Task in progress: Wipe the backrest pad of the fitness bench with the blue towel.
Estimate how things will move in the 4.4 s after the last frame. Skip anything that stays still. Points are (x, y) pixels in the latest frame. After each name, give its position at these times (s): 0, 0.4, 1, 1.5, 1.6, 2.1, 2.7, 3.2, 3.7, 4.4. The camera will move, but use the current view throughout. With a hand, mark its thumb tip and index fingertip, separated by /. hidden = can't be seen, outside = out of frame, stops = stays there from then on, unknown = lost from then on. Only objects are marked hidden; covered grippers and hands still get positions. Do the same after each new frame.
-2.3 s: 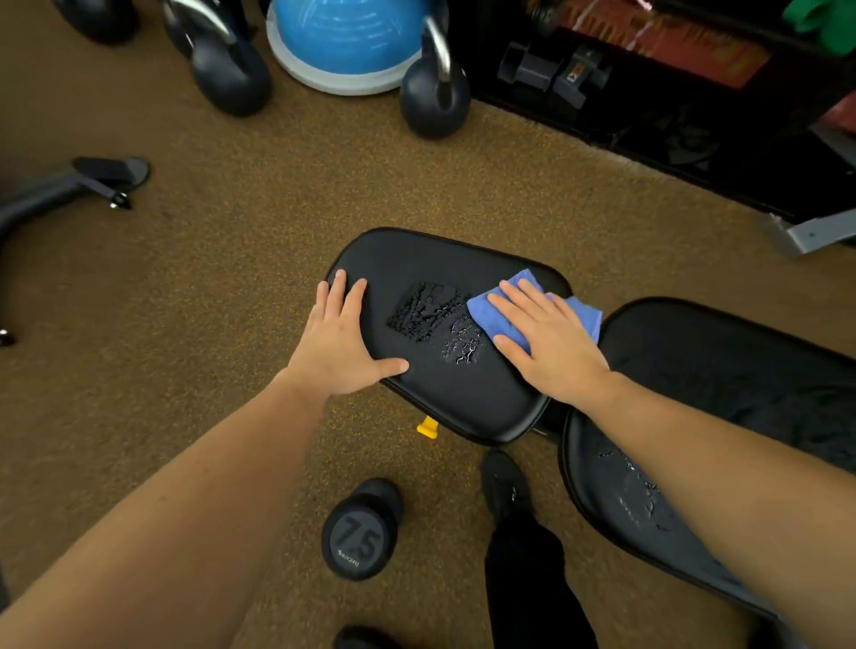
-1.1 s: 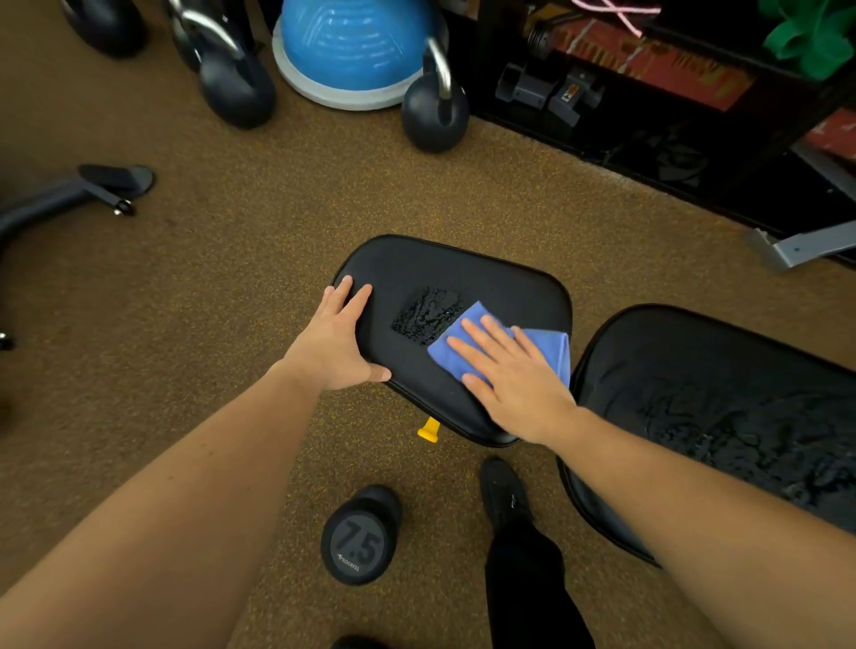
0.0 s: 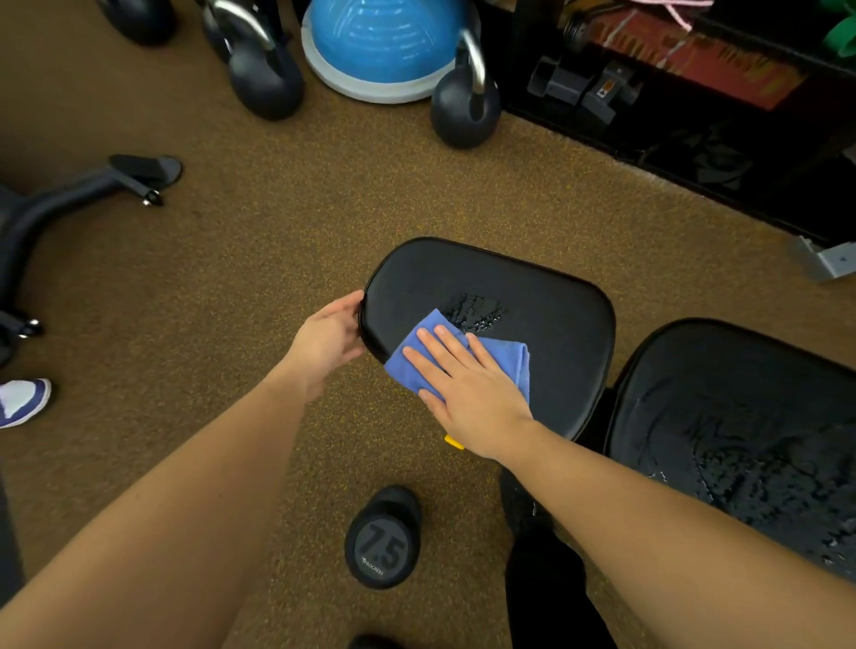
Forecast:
blue microfiber towel: (457, 360) (440, 371) (548, 301) (506, 347) (477, 325) (412, 334) (418, 277) (489, 338) (465, 279) (532, 333)
left hand: (353, 321)/(365, 296) (358, 292)/(370, 291) (369, 323)/(363, 284) (376, 306)/(365, 291) (400, 301)/(401, 326) (410, 302)/(359, 265) (447, 282)/(447, 252) (506, 359)/(515, 321) (494, 289)/(481, 252) (507, 310)/(486, 305)
right hand: (425, 388)/(415, 347) (413, 393)/(390, 373) (519, 327)/(500, 300) (482, 356)/(461, 338) (483, 324)/(469, 301) (527, 305)/(505, 294) (542, 326)/(529, 285) (568, 309)/(557, 261) (577, 297)/(553, 269) (542, 300)/(545, 297)

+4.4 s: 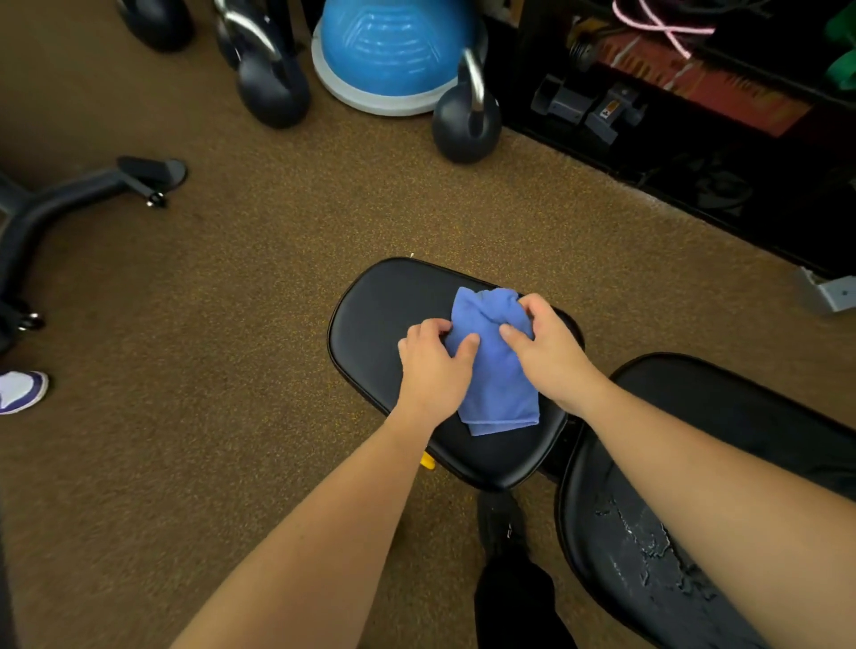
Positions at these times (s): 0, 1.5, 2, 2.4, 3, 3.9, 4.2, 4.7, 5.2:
blue microfiber towel: (495, 361) (464, 310) (377, 329) (427, 413) (422, 402) (475, 310) (531, 340) (523, 416) (486, 494)
left hand: (472, 337)/(453, 330) (321, 330)/(331, 319) (253, 334)/(284, 331) (274, 332)/(312, 335) (283, 346)/(332, 344) (366, 332)/(328, 308) (368, 343)/(326, 308) (430, 405)/(418, 349) (477, 421)/(479, 379)
right hand: (506, 328)/(509, 326) (446, 299)/(452, 258) (326, 363)/(322, 358) (425, 479)/(439, 469) (421, 459)/(414, 452) (453, 271)/(456, 274) (531, 299)/(533, 297) (518, 402)/(574, 389) (500, 476)/(502, 429)

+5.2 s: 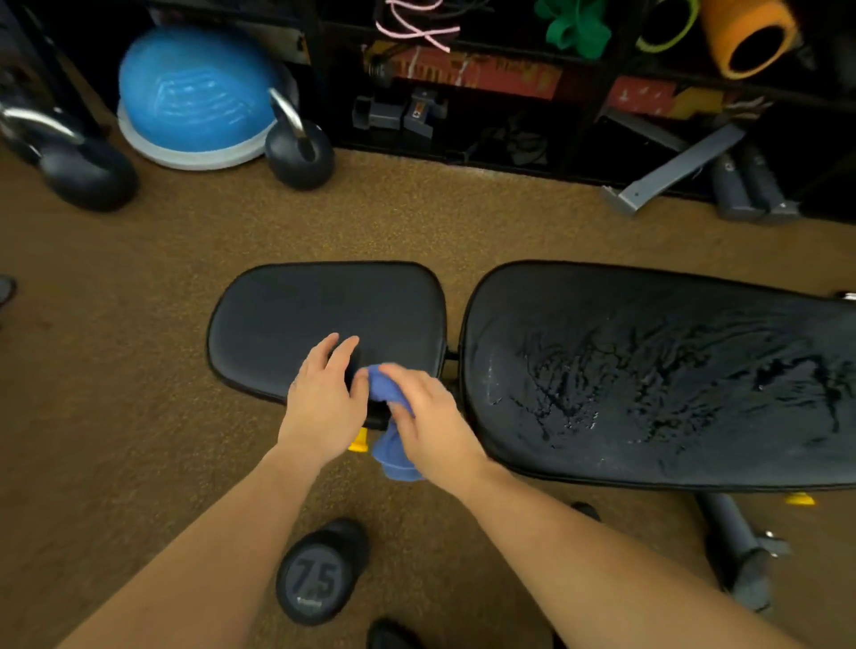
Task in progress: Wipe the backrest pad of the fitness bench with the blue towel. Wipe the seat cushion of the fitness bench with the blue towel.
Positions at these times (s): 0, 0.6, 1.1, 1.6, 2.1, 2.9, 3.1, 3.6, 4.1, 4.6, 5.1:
blue microfiber towel: (392, 423) (566, 273) (500, 290) (529, 290) (486, 311) (481, 384) (486, 396) (486, 410) (524, 448) (594, 463) (661, 460)
left hand: (361, 365)/(354, 334) (437, 350)/(432, 306) (436, 350)/(430, 307) (541, 271)/(510, 250) (486, 298)/(476, 309) (481, 375)/(469, 391) (488, 389)/(471, 399) (465, 392)/(475, 417) (491, 408)/(477, 362) (511, 444)/(492, 363) (548, 453)/(498, 367)
right hand: (397, 402)/(387, 365) (561, 293)/(539, 274) (497, 305)/(467, 292) (536, 266)/(515, 252) (575, 287)/(562, 256) (578, 286)/(565, 252) (566, 323)/(542, 310) (472, 457)/(479, 399) (543, 488)/(506, 444) (625, 502)/(584, 461) (664, 485)/(656, 449)

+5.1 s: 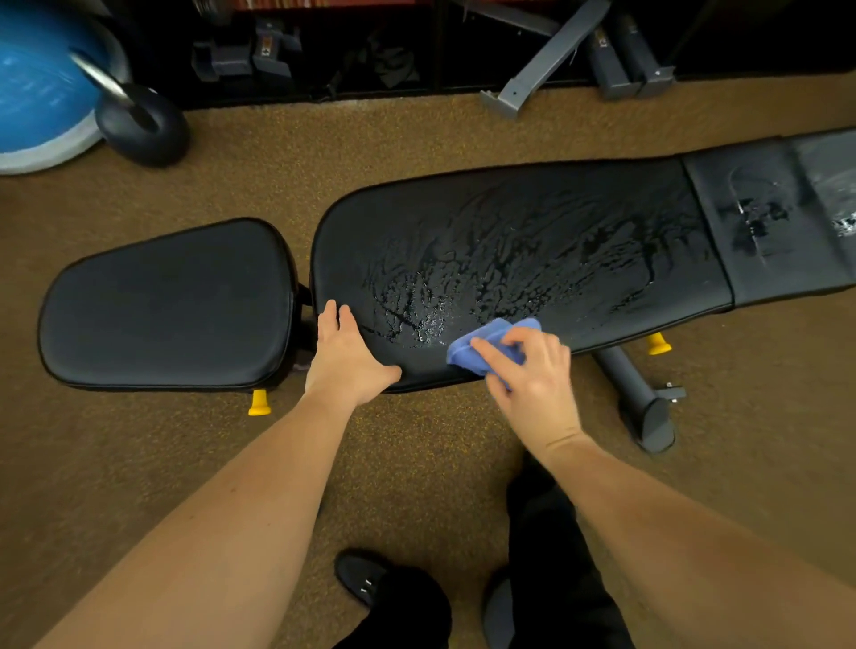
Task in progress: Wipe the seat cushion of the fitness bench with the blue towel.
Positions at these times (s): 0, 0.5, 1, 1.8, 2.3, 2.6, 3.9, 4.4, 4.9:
blue microfiber towel: (492, 347) (485, 359) (587, 335) (633, 329) (721, 286) (745, 223) (672, 158) (651, 152) (590, 159)
left hand: (401, 368)/(342, 301) (399, 368)/(338, 302) (401, 366)/(388, 301) (510, 370)/(512, 346) (558, 287)/(558, 269) (621, 235)/(615, 206) (578, 170)/(575, 150) (539, 162)/(532, 154) (528, 176)/(525, 153)
right hand: (499, 368)/(486, 339) (500, 391)/(465, 357) (594, 364)/(570, 326) (642, 350)/(632, 301) (746, 274)/(739, 245) (744, 252)/(759, 216) (653, 154)/(646, 143) (662, 158)/(638, 152) (601, 165)/(573, 151)

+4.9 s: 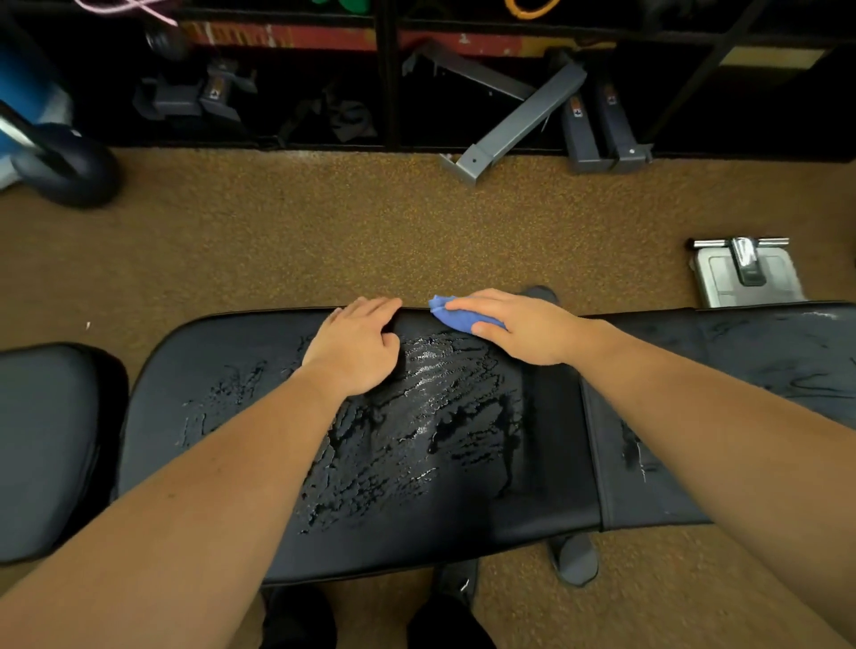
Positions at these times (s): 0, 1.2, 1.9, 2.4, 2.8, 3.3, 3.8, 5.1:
blue microfiber towel: (464, 316) (420, 314) (370, 280) (357, 315) (287, 320) (252, 295) (209, 333) (427, 304)
left hand: (386, 330)/(397, 295) (241, 314)/(257, 302) (254, 320)/(256, 299) (206, 329)/(211, 305) (175, 332)/(200, 300) (175, 344)/(189, 314) (138, 339)/(158, 325) (278, 314)/(285, 300)
right hand: (475, 325)/(447, 303) (434, 322)/(403, 300) (373, 276)/(369, 263) (370, 323)/(343, 299) (303, 329)/(273, 307) (252, 297)/(248, 282) (205, 349)/(183, 325) (430, 315)/(422, 293)

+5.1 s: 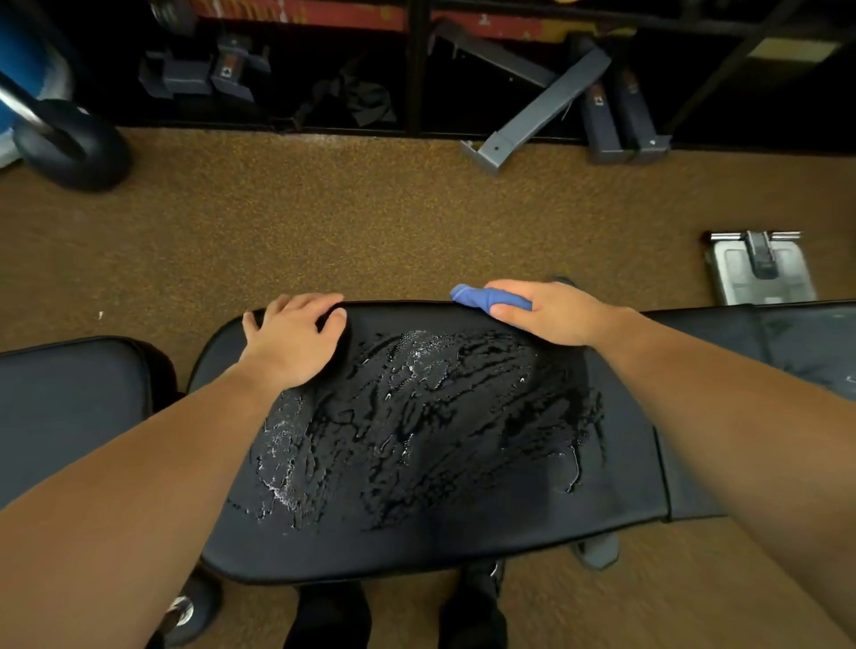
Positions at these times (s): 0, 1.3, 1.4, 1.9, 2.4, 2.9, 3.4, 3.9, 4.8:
blue microfiber towel: (490, 298) (428, 299) (403, 300) (304, 302) (253, 338) (200, 308) (193, 317) (248, 347) (225, 348)
left hand: (341, 308)/(342, 293) (245, 339)/(253, 307) (230, 343)/(241, 313) (203, 340)/(215, 304) (172, 345)/(208, 337) (186, 335)/(179, 306) (134, 262)/(156, 274) (213, 351)/(213, 345) (209, 346)/(211, 350)
right hand: (495, 310)/(482, 287) (435, 300)/(417, 286) (410, 303)/(391, 286) (298, 308)/(295, 283) (258, 362)/(228, 336) (209, 299)/(213, 288) (220, 307)/(229, 302) (280, 333)/(289, 308) (345, 331)/(350, 291)

